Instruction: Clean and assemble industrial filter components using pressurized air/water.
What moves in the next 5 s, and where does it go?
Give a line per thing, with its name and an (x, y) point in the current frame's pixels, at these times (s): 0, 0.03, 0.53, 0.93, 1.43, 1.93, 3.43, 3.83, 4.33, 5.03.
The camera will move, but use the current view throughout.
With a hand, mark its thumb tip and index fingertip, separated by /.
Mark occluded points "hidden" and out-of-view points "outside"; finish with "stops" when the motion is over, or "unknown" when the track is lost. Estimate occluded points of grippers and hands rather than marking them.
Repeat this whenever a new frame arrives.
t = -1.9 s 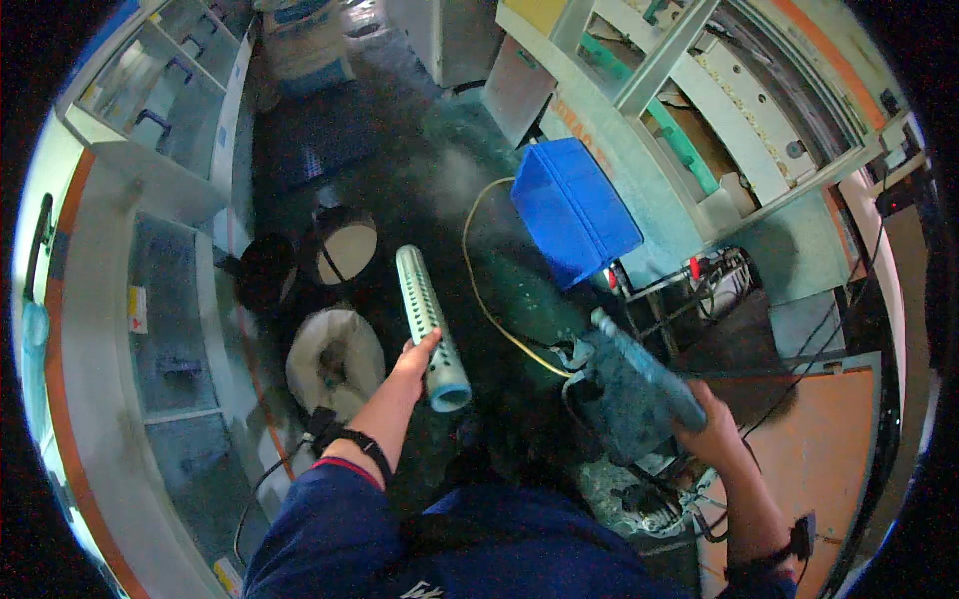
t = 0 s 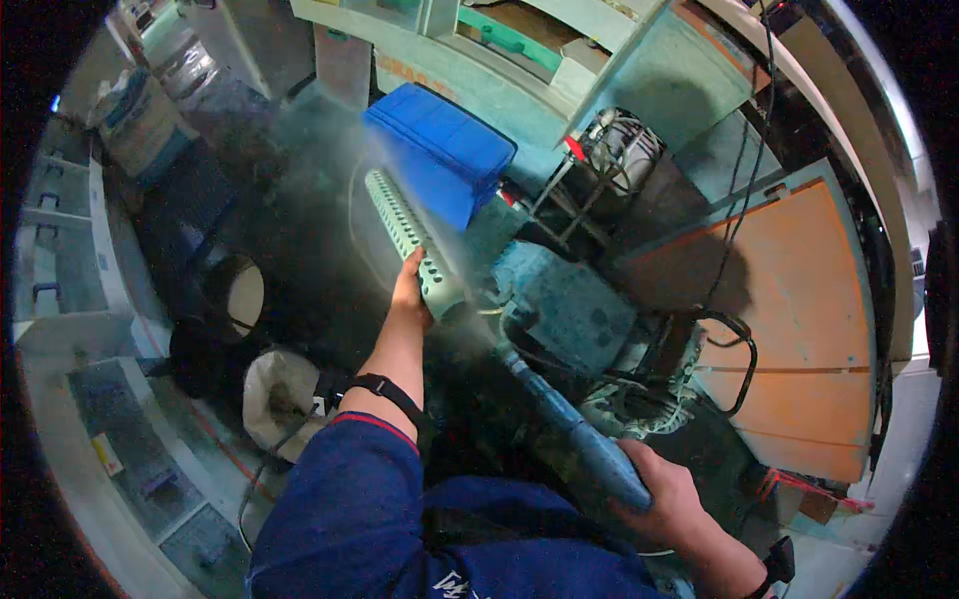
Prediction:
perforated pale green filter tube: (415, 247) (415, 247) (405, 258) (396, 290) (379, 359) (359, 358) (350, 364) stops
blue pressure washer spray gun: (584, 434) (577, 431) (534, 399) (531, 390) (571, 396) (553, 371) (526, 384) (475, 398) (384, 486) (406, 486)
translucent blue filter mesh sheet: hidden hidden hidden hidden hidden hidden hidden hidden (252, 555) (359, 513)
left hand: (419, 246)/(436, 248) (418, 246)/(435, 245) (404, 251)/(422, 255) (394, 278)/(408, 285) (374, 351)/(385, 355) (345, 351)/(347, 357) unknown
right hand: (612, 507)/(620, 444) (611, 506)/(618, 445) (578, 470)/(578, 411) (568, 452)/(572, 399) (590, 444)/(598, 401) (578, 418)/(577, 373) (556, 418)/(545, 393) (515, 442)/(509, 394) (452, 511)/(417, 465) (434, 498)/(412, 474)

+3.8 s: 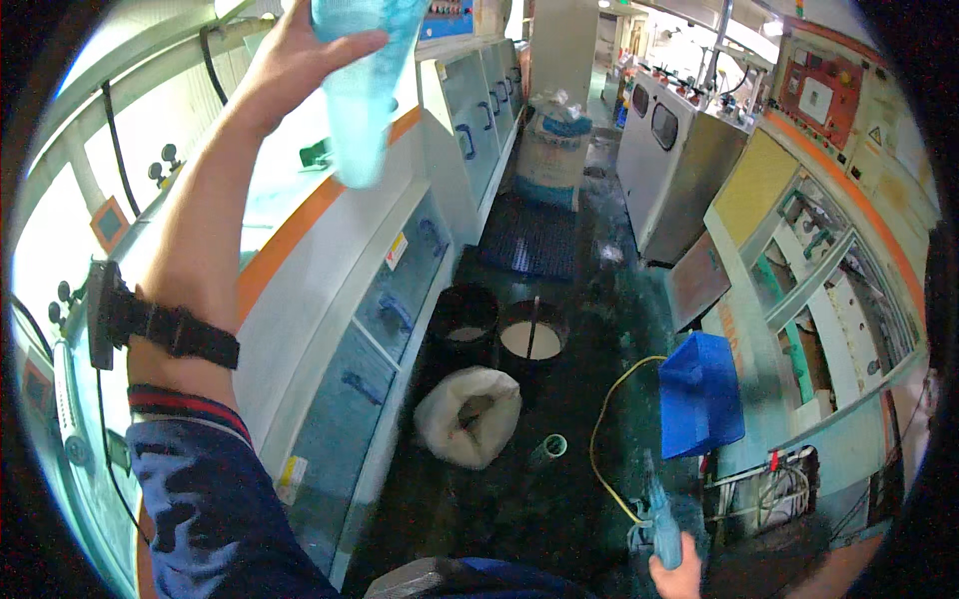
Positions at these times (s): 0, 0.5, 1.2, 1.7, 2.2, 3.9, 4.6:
blue pressure washer spray gun: (662, 520) (638, 501) (537, 535) (528, 542) (473, 560) (433, 532) (412, 517)
translucent blue filter mesh sheet: (364, 67) (565, 431) (488, 514) (427, 528) (377, 501) (349, 509) (351, 511)
left hand: (379, 37)/(347, 1) (591, 403)/(528, 366) (524, 533)/(505, 508) (435, 534)/(428, 522) (373, 504)/(368, 497) (337, 485)/(330, 484) (338, 480)/(329, 478)
right hand: (656, 559)/(675, 532) (637, 547)/(657, 507) (540, 559)/(550, 533) (537, 564)/(543, 541) (493, 575)/(487, 555) (454, 551)/(449, 529) (420, 523)/(416, 508)

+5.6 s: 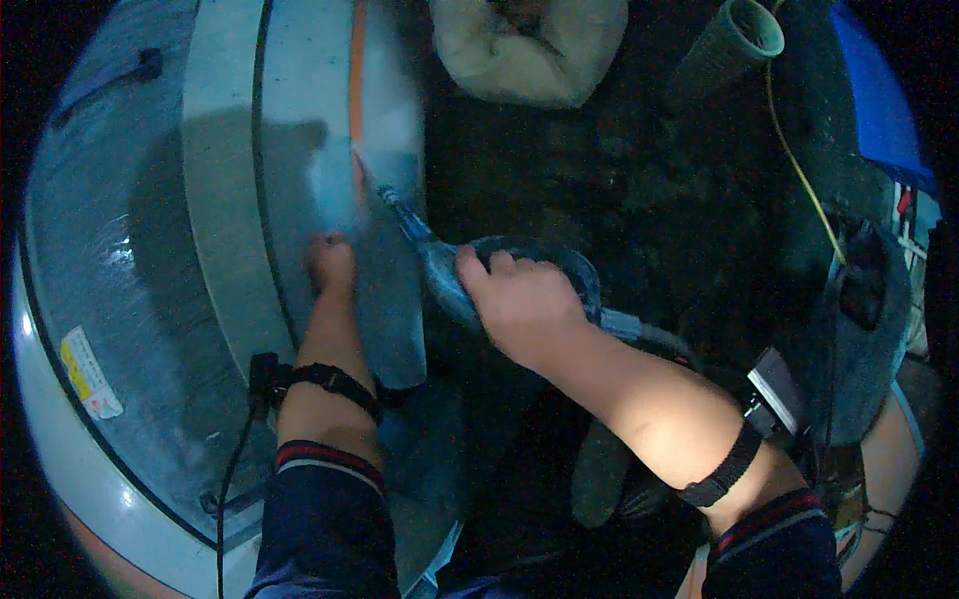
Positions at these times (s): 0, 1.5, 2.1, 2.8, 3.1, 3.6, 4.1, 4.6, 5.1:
blue pressure washer spray gun: (453, 276) (508, 238) (492, 262) (520, 283) (544, 273) (534, 316) (550, 329) (541, 339) (510, 368)
translucent blue filter mesh sheet: (369, 258) (380, 242) (384, 252) (389, 237) (406, 233) (377, 230) (377, 211) (362, 213) (354, 215)
left hand: (342, 234)/(332, 232) (328, 241)/(324, 238) (345, 241)/(331, 242) (328, 242)/(315, 239) (341, 236)/(329, 233) (326, 244)/(318, 244) (332, 237)/(327, 242) (319, 237)/(315, 239) (326, 242)/(328, 242)
right hand: (490, 301)/(472, 261) (543, 282)/(536, 234) (531, 310)/(515, 256) (555, 323)/(547, 272) (565, 316)/(560, 270) (562, 353)/(557, 318) (576, 363)/(570, 324) (567, 373)/(560, 332) (540, 399)/(529, 355)

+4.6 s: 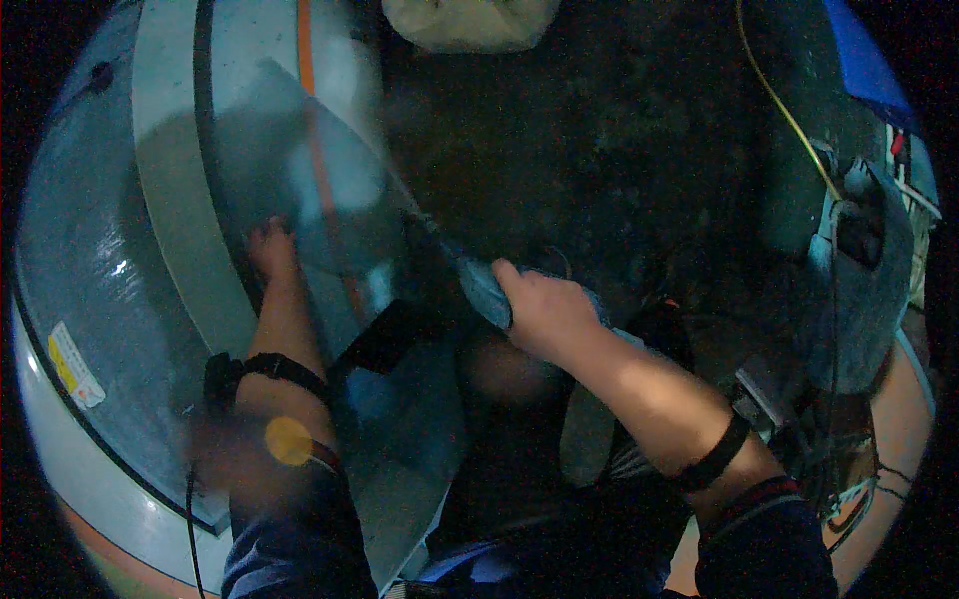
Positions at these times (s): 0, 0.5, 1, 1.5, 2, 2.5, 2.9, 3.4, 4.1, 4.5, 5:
blue pressure washer spray gun: (479, 286) (451, 320) (448, 311) (532, 219) (608, 220) (431, 282) (441, 240) (444, 253) (418, 303) (453, 320) (457, 324)
translucent blue filter mesh sheet: (312, 187) (305, 191) (295, 191) (340, 148) (408, 195) (349, 214) (342, 218) (339, 212) (343, 201) (344, 170) (351, 174)
left hand: (272, 216)/(270, 219) (280, 220)/(284, 221) (265, 229)/(270, 229) (338, 192)/(348, 202) (362, 200)/(362, 187) (304, 219)/(300, 205) (302, 224)/(296, 207) (296, 216)/(295, 202) (292, 210)/(288, 194) (304, 205)/(280, 187) (302, 209)/(294, 207)
right hand: (511, 321)/(500, 277) (485, 351)/(471, 304) (480, 347)/(478, 303) (562, 268)/(555, 218) (629, 277)/(633, 206) (486, 313)/(458, 266) (481, 262)/(463, 218) (486, 278)/(472, 232) (471, 328)/(448, 274) (502, 349)/(472, 295) (509, 368)/(476, 305)

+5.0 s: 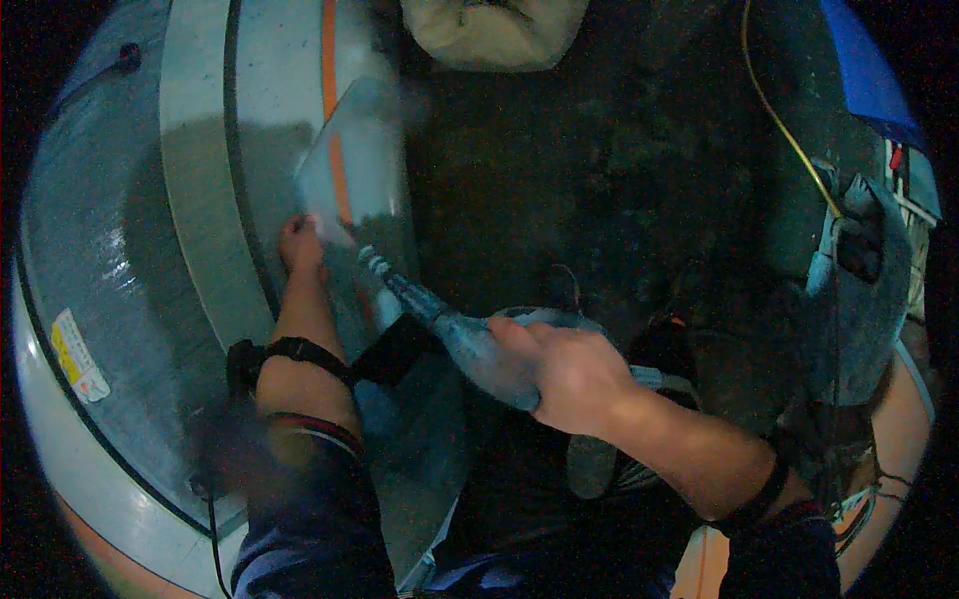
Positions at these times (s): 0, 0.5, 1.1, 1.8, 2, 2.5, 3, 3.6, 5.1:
blue pressure washer spray gun: (477, 344) (476, 352) (459, 335) (469, 337) (471, 331) (450, 299) (437, 272) (444, 251) (440, 250)
translucent blue filter mesh sheet: (355, 187) (347, 189) (333, 163) (274, 202) (301, 172) (304, 179) (300, 165) (295, 167) (294, 180)
left hand: (305, 222)/(296, 220) (292, 218)/(286, 217) (299, 214)/(283, 215) (282, 246)/(277, 241) (283, 220)/(295, 219) (283, 225)/(301, 230) (297, 221)/(310, 221) (283, 223)/(300, 221) (303, 233)/(300, 242)
right hand: (528, 386)/(496, 326) (523, 382)/(494, 330) (498, 368)/(481, 324) (531, 376)/(500, 319) (525, 370)/(502, 314) (490, 312)/(476, 274) (473, 292)/(456, 254) (465, 261)/(457, 232) (473, 271)/(456, 236)

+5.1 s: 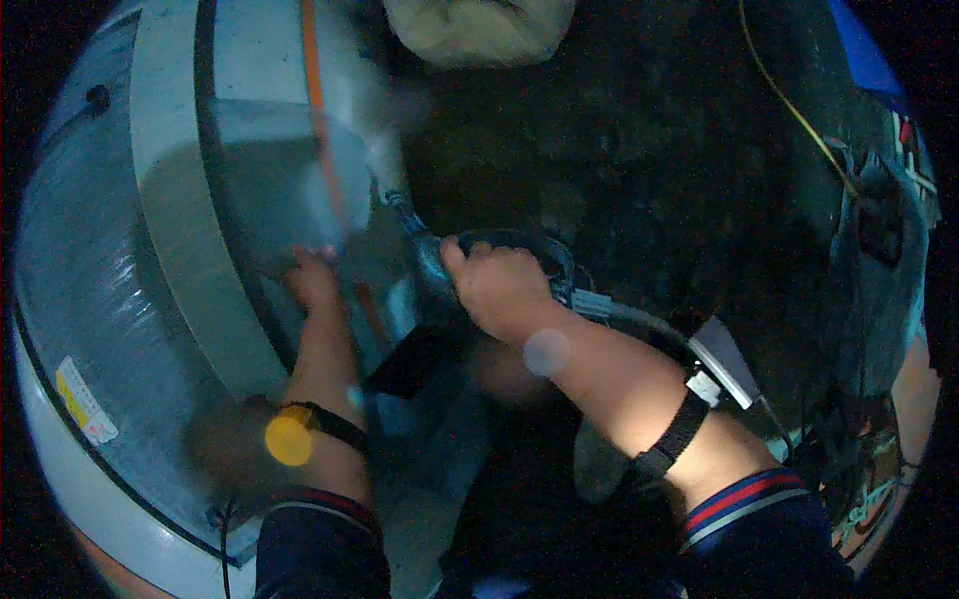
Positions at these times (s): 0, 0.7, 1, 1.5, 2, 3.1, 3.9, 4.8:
blue pressure washer spray gun: (436, 261) (439, 269) (734, 444) (867, 508) hidden hidden hidden hidden
translucent blue filter mesh sheet: (300, 192) (341, 232) (380, 209) (837, 163) hidden hidden hidden hidden
left hand: (311, 243)/(308, 250) (311, 266)/(307, 276) (355, 281)/(372, 296) (431, 435)/(488, 393) unknown
right hand: (468, 280)/(452, 246) (501, 297)/(479, 239) (722, 504)/(778, 457) (834, 536)/(856, 520) unknown

